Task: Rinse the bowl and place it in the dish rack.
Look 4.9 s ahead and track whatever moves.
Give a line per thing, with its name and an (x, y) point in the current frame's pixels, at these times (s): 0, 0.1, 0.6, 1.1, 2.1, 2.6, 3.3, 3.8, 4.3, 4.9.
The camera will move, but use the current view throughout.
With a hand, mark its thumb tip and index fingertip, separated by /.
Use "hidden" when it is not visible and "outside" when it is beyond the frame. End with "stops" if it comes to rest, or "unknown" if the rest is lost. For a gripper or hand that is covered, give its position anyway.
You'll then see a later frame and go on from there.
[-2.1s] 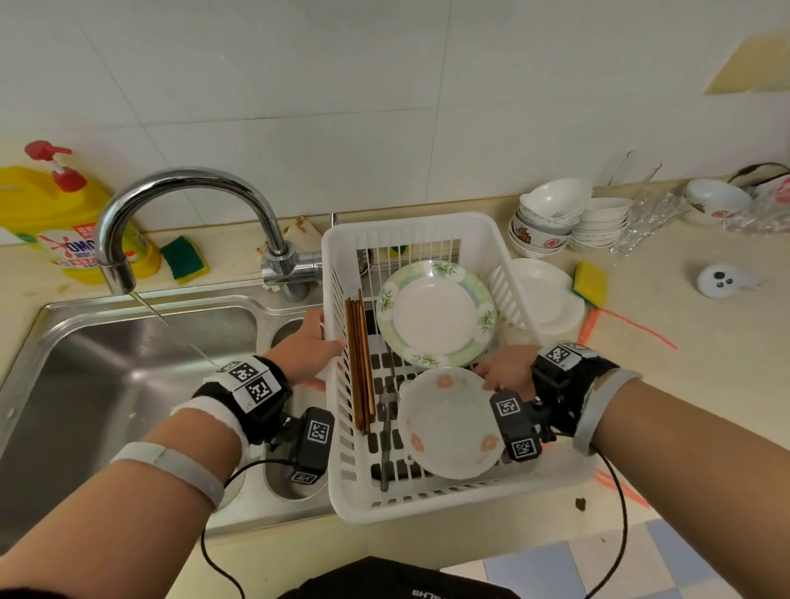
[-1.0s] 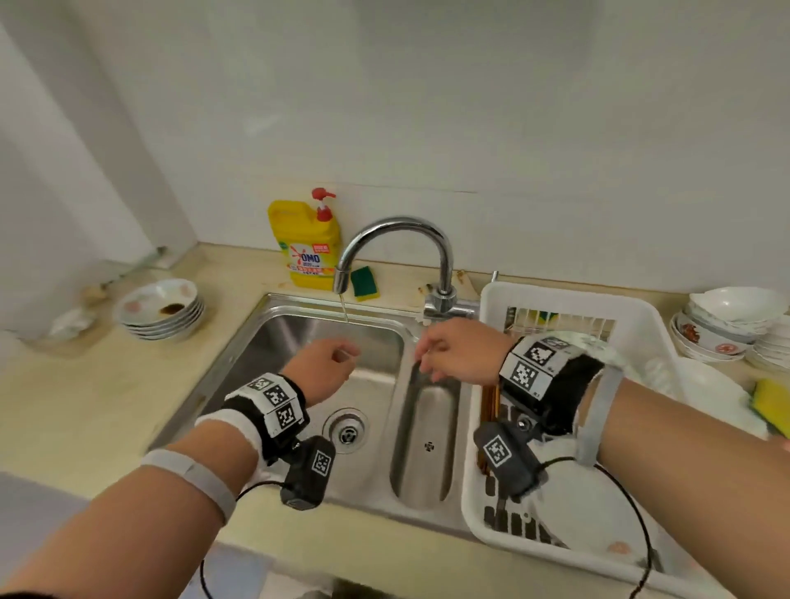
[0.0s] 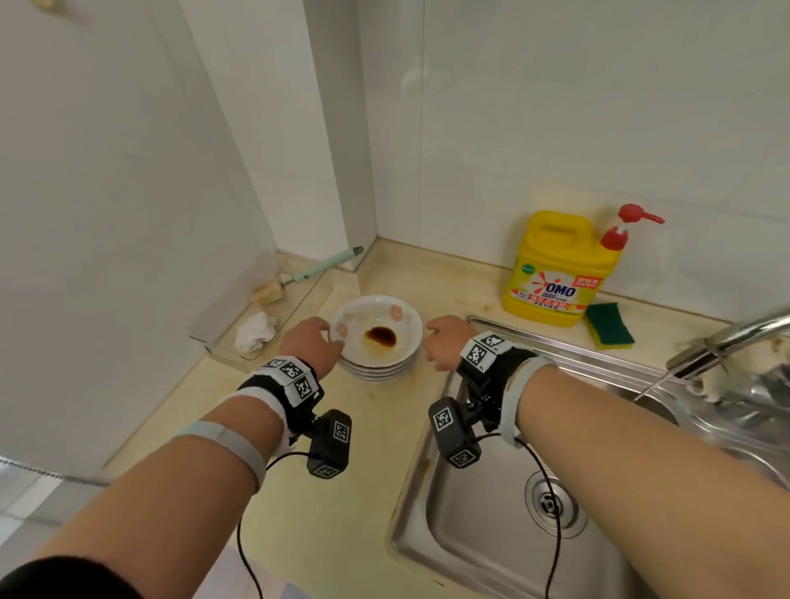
white bowl with pink flowers: (377, 330) (377, 330) (375, 330) (394, 301) (579, 389) (570, 396) (588, 382) (591, 369) (594, 366) (590, 362)
left hand: (341, 338)/(327, 328) (340, 340)/(327, 327) (335, 345)/(337, 328) (376, 325)/(376, 314) (540, 390)/(550, 353) (539, 396)/(542, 376) (549, 371)/(559, 357) (555, 360)/(561, 348) (563, 356)/(565, 341) (575, 373)/(566, 355)
right hand: (426, 345)/(426, 336) (422, 347)/(419, 347) (410, 337)/(406, 337) (436, 317)/(432, 301) (680, 469)/(666, 472) (683, 454)/(671, 458) (635, 386)/(631, 403) (639, 373)/(634, 378) (639, 372)/(629, 374) (621, 385)/(625, 365)

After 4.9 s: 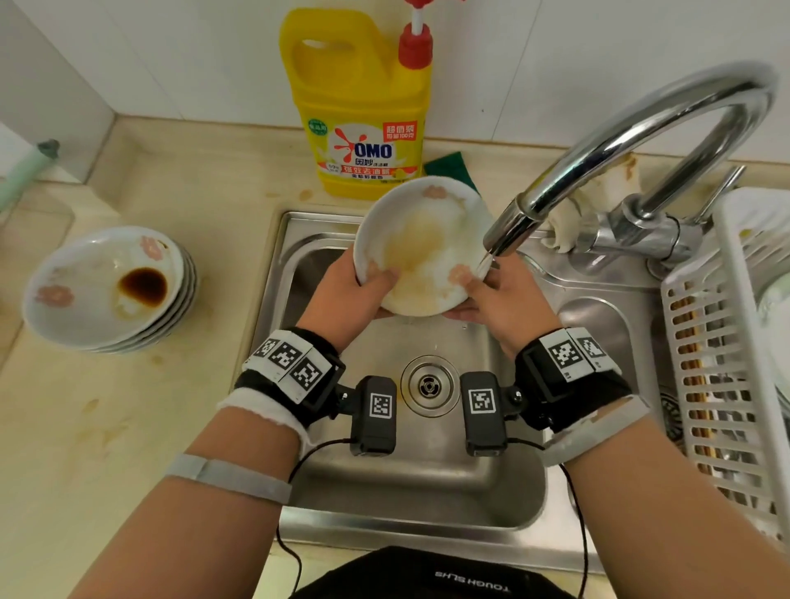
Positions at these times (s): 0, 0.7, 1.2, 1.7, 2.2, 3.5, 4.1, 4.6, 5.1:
white bowl with pink flowers: (423, 246) (430, 263) (436, 273) (429, 272) (434, 267) (432, 280) (430, 273) (427, 273) (429, 282)
left hand: (397, 269)/(390, 244) (398, 308)/(398, 264) (395, 302)/(400, 265) (419, 311)/(411, 293) (411, 302)/(407, 286) (397, 305)/(395, 298) (415, 313)/(416, 299) (417, 318)/(415, 304) (410, 325)/(406, 309)
right hand: (457, 268)/(463, 239) (472, 277)/(459, 277) (483, 267)/(469, 268) (457, 307)/(454, 267) (479, 256)/(459, 289) (464, 296)/(458, 279) (446, 295)/(446, 293) (450, 287)/(452, 295) (459, 252)/(462, 299)

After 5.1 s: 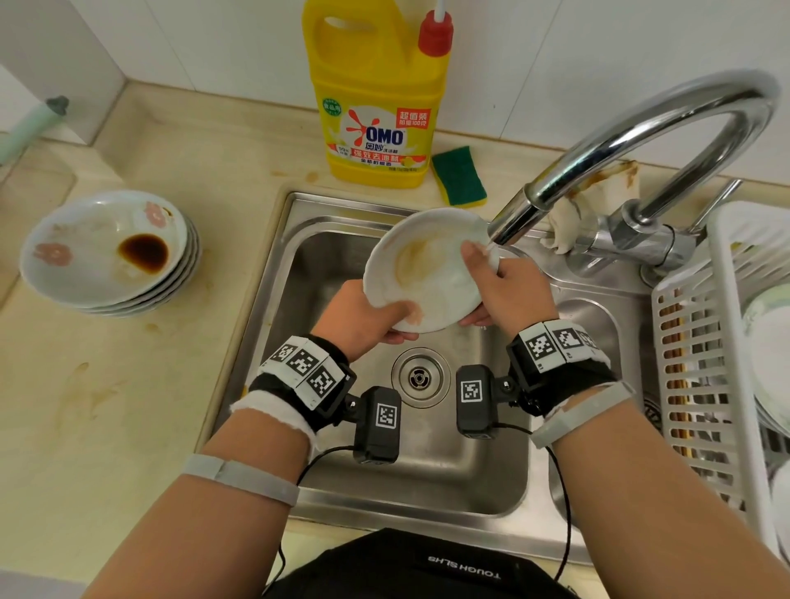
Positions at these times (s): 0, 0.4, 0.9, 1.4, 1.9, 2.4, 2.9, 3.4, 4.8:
left hand: (409, 310)/(406, 295) (399, 304)/(399, 294) (410, 293)/(401, 287) (412, 303)/(410, 287) (399, 295)/(399, 283) (392, 289)/(393, 274) (388, 285)/(388, 277) (424, 298)/(424, 296) (406, 302)/(401, 298)
right hand: (463, 241)/(461, 289) (453, 274)/(456, 262) (457, 273)/(452, 264) (444, 296)/(446, 305) (455, 290)/(454, 288) (457, 283)/(459, 295) (458, 274)/(459, 289) (435, 295)/(438, 290) (467, 253)/(470, 292)

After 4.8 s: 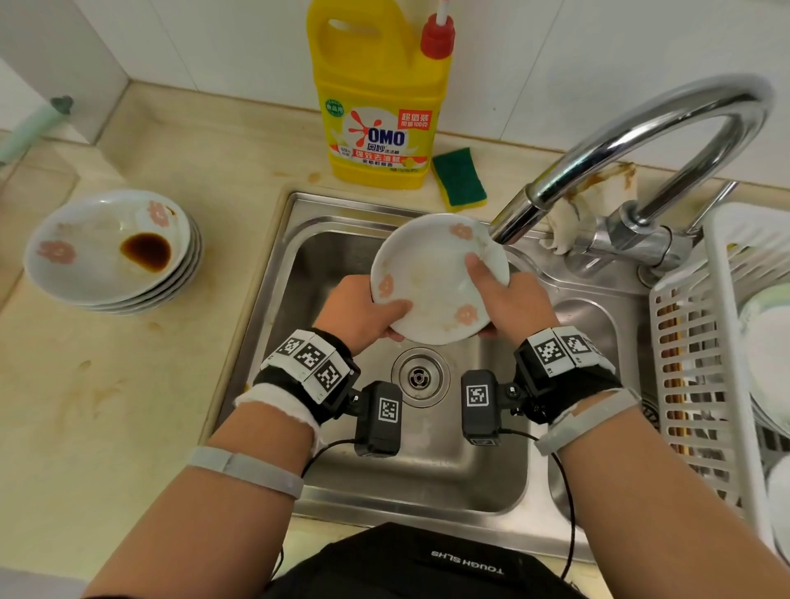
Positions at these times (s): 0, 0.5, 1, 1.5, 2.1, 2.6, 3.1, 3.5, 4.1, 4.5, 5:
white bowl with pink flowers: (439, 278) (439, 255) (442, 271) (437, 282) (434, 270) (432, 276) (429, 276) (431, 280) (434, 278) (436, 290) (444, 291)
left hand: (407, 302)/(402, 298) (425, 296)/(426, 293) (411, 305)/(408, 298) (401, 304)/(400, 299) (409, 300)/(401, 287) (408, 306)/(403, 296) (406, 303)/(402, 294) (411, 305)/(405, 291) (412, 303)/(405, 289) (399, 286)/(399, 287) (410, 304)/(418, 269)
right hand: (468, 253)/(470, 291) (440, 289)/(444, 290) (465, 267)/(468, 301) (463, 259)/(471, 298) (468, 258)/(463, 294) (461, 260)/(463, 299) (448, 298)/(449, 308) (462, 274)/(462, 312) (467, 263)/(465, 304) (473, 288)/(484, 301) (496, 279)/(471, 282)

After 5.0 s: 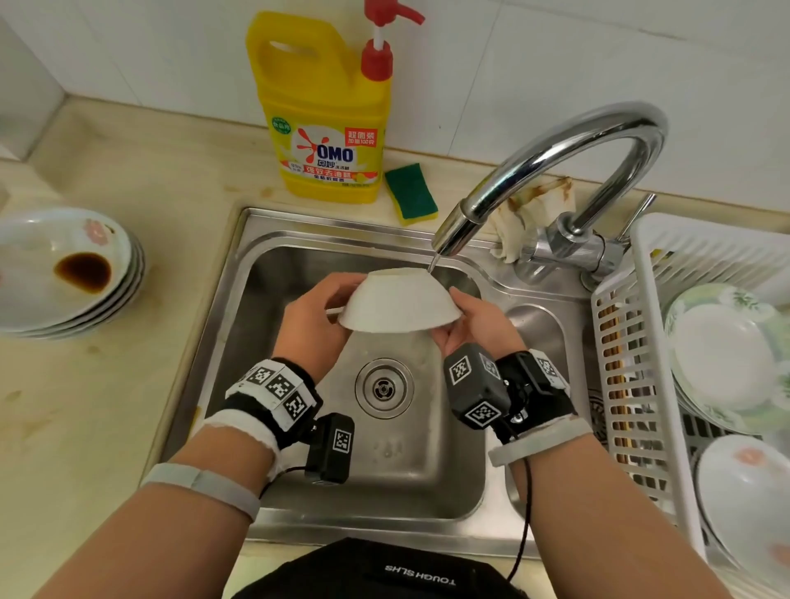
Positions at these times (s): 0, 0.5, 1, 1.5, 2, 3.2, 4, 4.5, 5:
white bowl with pink flowers: (397, 301) (400, 299) (401, 295) (408, 302) (410, 299) (391, 298) (383, 296) (387, 298) (380, 289)
left hand: (364, 316)/(370, 281) (352, 312)/(361, 280) (359, 293)/(371, 290) (368, 294)/(374, 293) (375, 292)/(381, 293) (364, 272)/(380, 276) (374, 268)/(379, 264) (373, 279)/(377, 272) (353, 272)/(363, 264)
right hand: (447, 288)/(425, 292) (447, 288)/(438, 266) (387, 298)/(432, 263) (426, 270)/(436, 268) (407, 271)/(451, 260) (417, 245)/(421, 251) (419, 241)/(409, 263) (418, 230)/(415, 256) (411, 227)/(401, 266)

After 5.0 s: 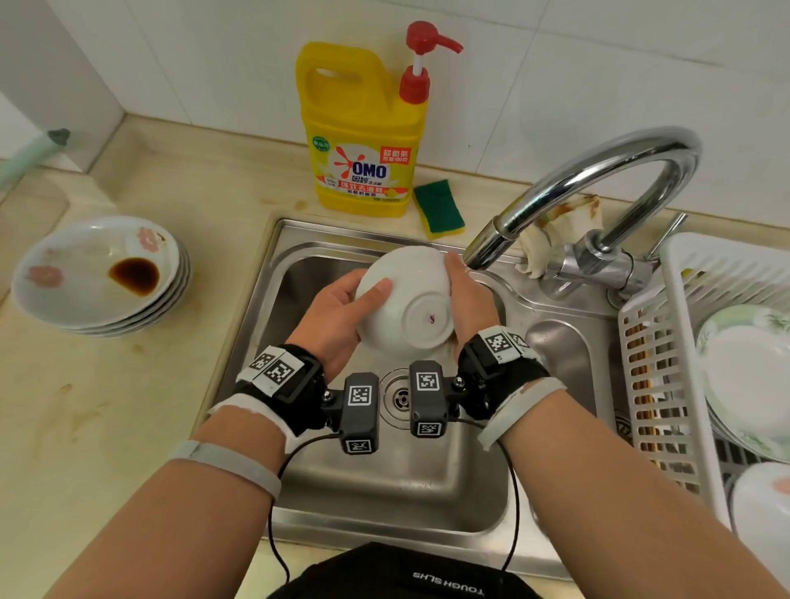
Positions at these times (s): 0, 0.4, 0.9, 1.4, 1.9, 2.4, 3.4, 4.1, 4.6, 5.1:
white bowl with pink flowers: (409, 300) (405, 296) (410, 286) (412, 289) (430, 287) (433, 295) (413, 294) (422, 289) stops
left hand: (385, 284)/(393, 276) (384, 276)/(388, 270) (384, 271)/(383, 269) (372, 271)/(380, 272) (386, 277)/(400, 281) (397, 268)/(414, 271) (383, 328)/(394, 269) (391, 317)/(396, 293) (396, 321)/(394, 308) (406, 312)/(398, 303)
right hand: (442, 242)/(429, 279) (457, 262)/(461, 295) (466, 265)/(451, 284) (452, 264)/(438, 272) (476, 263)/(459, 270) (471, 267)/(455, 280) (430, 323)/(431, 326) (435, 287)/(442, 312) (426, 302)/(431, 319) (433, 293)/(434, 317)

